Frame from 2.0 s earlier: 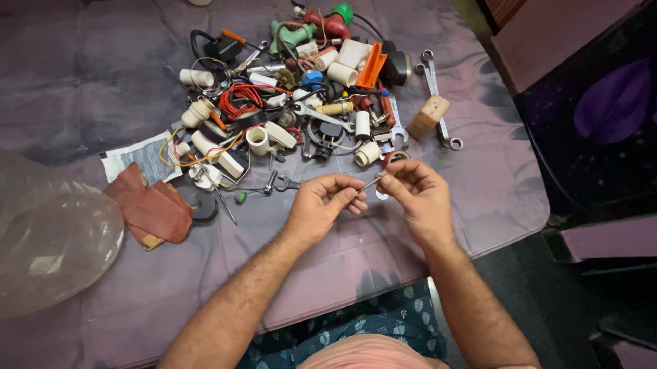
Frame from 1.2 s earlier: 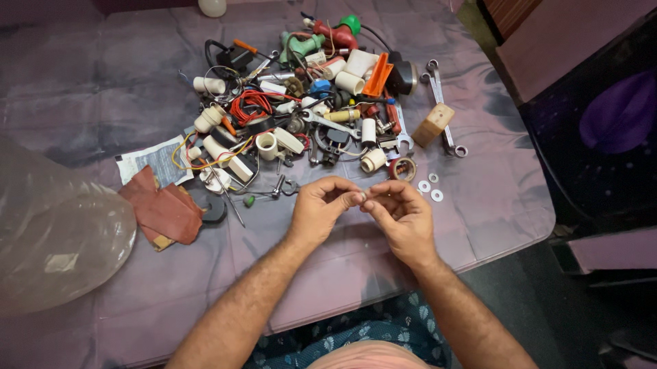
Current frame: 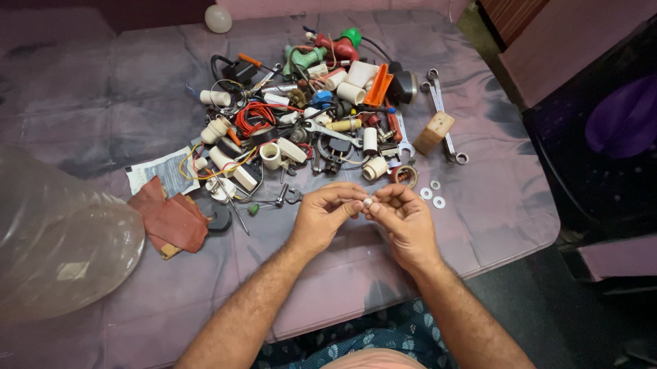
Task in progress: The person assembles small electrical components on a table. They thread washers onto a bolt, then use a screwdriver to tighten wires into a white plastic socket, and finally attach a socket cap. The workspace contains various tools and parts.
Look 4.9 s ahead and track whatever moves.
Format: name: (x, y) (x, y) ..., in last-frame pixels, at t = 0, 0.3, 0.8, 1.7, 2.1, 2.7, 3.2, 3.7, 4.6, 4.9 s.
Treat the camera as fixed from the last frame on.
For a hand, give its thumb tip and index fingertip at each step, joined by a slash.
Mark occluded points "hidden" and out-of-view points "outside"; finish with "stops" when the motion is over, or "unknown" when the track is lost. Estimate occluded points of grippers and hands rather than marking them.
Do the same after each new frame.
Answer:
long thin metal bolt: (366, 203) (365, 199) (365, 190) (355, 192) stops
left hand: (360, 205)/(365, 198) (360, 205)/(362, 196) (358, 203)/(358, 196) (349, 195)/(355, 187) (352, 197)/(349, 191) (344, 192)/(345, 186) stops
right hand: (375, 205)/(379, 194) (375, 207)/(379, 194) (372, 203)/(377, 190) (362, 189)/(362, 185) stops

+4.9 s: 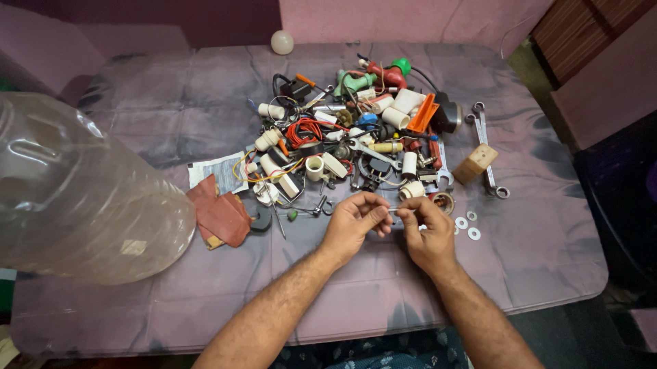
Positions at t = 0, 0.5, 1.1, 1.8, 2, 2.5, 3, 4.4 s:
left hand: (384, 208)/(387, 206) (382, 205)/(384, 204) (384, 201)/(386, 199) (386, 202)/(387, 198) (385, 211)/(387, 207) (382, 214)/(382, 210) (383, 217)/(383, 215) (389, 223)/(390, 218)
right hand: (402, 209)/(404, 208) (400, 208)/(403, 203) (402, 202)/(405, 197) (401, 187)/(403, 193) (416, 193)/(416, 195) (476, 202)/(479, 198) outside (461, 238)/(462, 232)

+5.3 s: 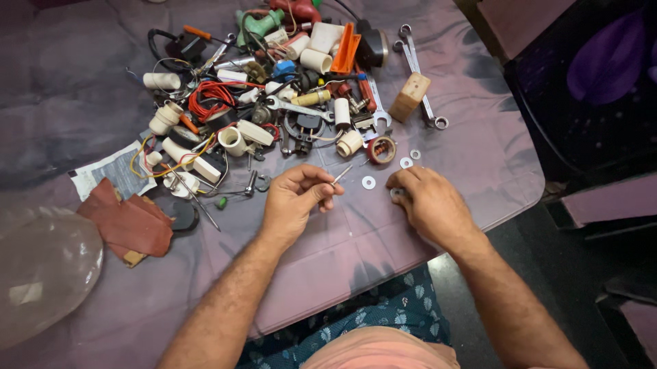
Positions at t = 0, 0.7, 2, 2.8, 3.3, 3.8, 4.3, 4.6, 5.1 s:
flat metal washer: (396, 193) (355, 176) (338, 187) (333, 181) (324, 174) (323, 178) (322, 178) (326, 187) (334, 185)
small metal washer: (404, 177) (404, 177) (404, 177) (404, 177) (404, 177) (407, 176) (389, 173) (378, 171) (358, 167)
left hand: (329, 185)/(330, 180) (336, 196)/(337, 190) (335, 194)/(337, 180) (329, 186)/(334, 177) (319, 178)/(324, 167) (318, 182)/(323, 172) (316, 183)/(321, 174) (320, 187)/(325, 176) (327, 190)/(332, 181)
right hand: (394, 195)/(392, 185) (363, 178)/(362, 166) (349, 191)/(348, 183) (465, 314)/(486, 308) (421, 169)/(423, 161) (411, 183)/(409, 173) (393, 228)/(395, 218) (392, 340)/(389, 330) (367, 171)/(362, 162)

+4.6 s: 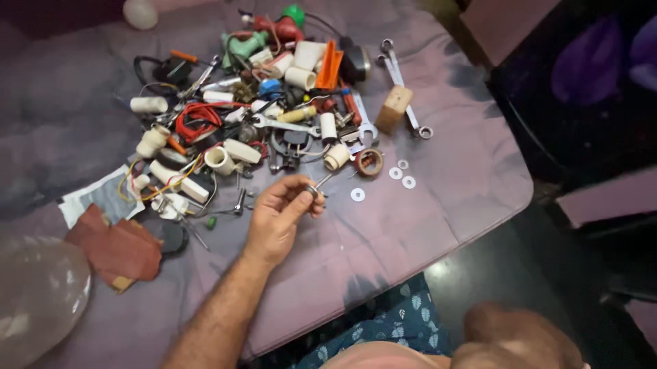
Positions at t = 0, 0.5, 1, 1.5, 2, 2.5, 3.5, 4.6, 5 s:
long thin metal bolt: (320, 183) (328, 178) (330, 177) (331, 180) (309, 165) (314, 164) (319, 177) (319, 177) (326, 182)
flat metal washer: (311, 191) (318, 188) (324, 188) (326, 189) (308, 174) (308, 174) (309, 184) (306, 184) (317, 188)
small metal washer: (361, 171) (341, 169) (330, 181) (327, 187) hidden hidden hidden hidden hidden
small metal washer: (402, 164) (402, 164) (402, 164) (402, 164) (402, 164) (402, 164) (363, 176) (365, 184) hidden
left hand: (305, 191)/(309, 180) (312, 194)/(317, 184) (322, 194)/(321, 179) (323, 194)/(322, 182) (306, 181)/(305, 168) (305, 181)/(306, 170) (306, 185)/(308, 178) (305, 185)/(309, 178) (313, 189)/(317, 183)
right hand: (375, 337)/(370, 327) (350, 171)/(345, 164) (340, 186)/(334, 176) (339, 202)/(332, 186) (420, 155)/(417, 144) (411, 162)/(408, 149) (373, 174)/(367, 165) (352, 195)/(357, 181) (359, 194)/(375, 191)

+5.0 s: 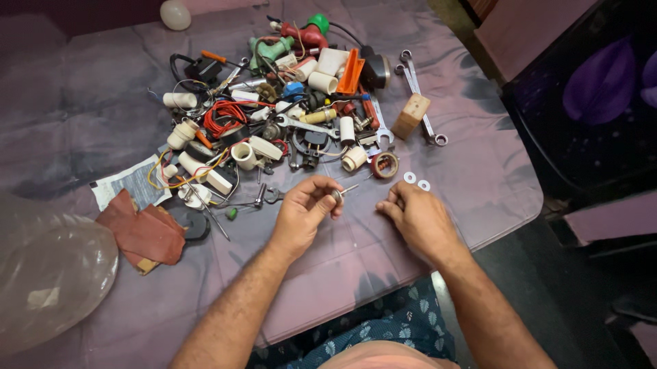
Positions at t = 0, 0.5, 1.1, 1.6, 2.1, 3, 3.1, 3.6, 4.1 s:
long thin metal bolt: (347, 191) (355, 197) (356, 191) (358, 187) (344, 177) (353, 190) (354, 190) (356, 191) (353, 186)
flat metal washer: (338, 196) (345, 204) (352, 200) (353, 198) (338, 187) (343, 197) (344, 197) (347, 198) (349, 194)
small metal washer: hidden hidden hidden hidden (374, 197) (369, 184) (366, 186) (359, 195) (351, 190)
flat metal washer: (371, 197) (366, 192) (358, 183) (355, 195) (340, 184) (345, 195) (346, 196) (349, 197) hidden
left hand: (334, 197)/(338, 191) (343, 205)/(346, 198) (349, 207)/(351, 195) (349, 205)/(347, 185) (334, 193)/(337, 178) (338, 200)/(344, 190) (339, 201)/(346, 191) (341, 203)/(347, 192) (346, 201)/(345, 183)
right hand: (378, 205)/(393, 204) (372, 187)/(367, 192) (367, 186)/(367, 187) (364, 198)/(361, 196) (381, 189)/(363, 179) (378, 187)/(370, 177) (373, 189)/(367, 178) (368, 193)/(364, 178) (356, 206)/(353, 187)

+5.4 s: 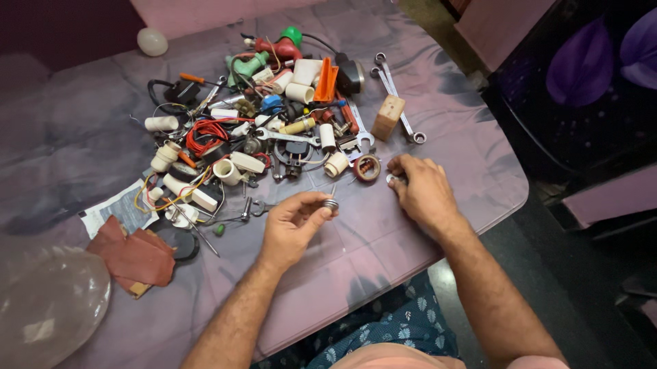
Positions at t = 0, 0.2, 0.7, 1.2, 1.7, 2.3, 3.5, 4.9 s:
long thin metal bolt: (333, 196) (337, 197) (336, 197) (336, 197) (338, 198) (349, 209) (346, 201) (346, 207)
flat metal washer: (331, 205) (333, 209) (331, 207) (333, 207) (333, 208) (345, 217) stops
flat metal washer: (391, 179) (389, 179) (392, 179) (387, 220) (370, 214) (351, 207) (345, 211) (344, 212)
flat metal washer: (408, 184) (408, 184) (408, 184) (408, 184) (408, 184) (408, 184) (408, 189) (349, 201)
left hand: (326, 213)/(327, 199) (328, 216)/(330, 202) (327, 214)/(329, 201) (328, 213)/(330, 200) (329, 215)/(331, 202) (341, 225)/(343, 210) (338, 220)/(339, 204) (339, 223)/(338, 206)
right hand: (390, 182)/(391, 169) (388, 182)/(388, 170) (397, 176)/(395, 169) (390, 223)/(385, 214) (390, 227)/(386, 218) (360, 209)/(366, 198) (408, 192)/(407, 182) (359, 204)/(352, 194)

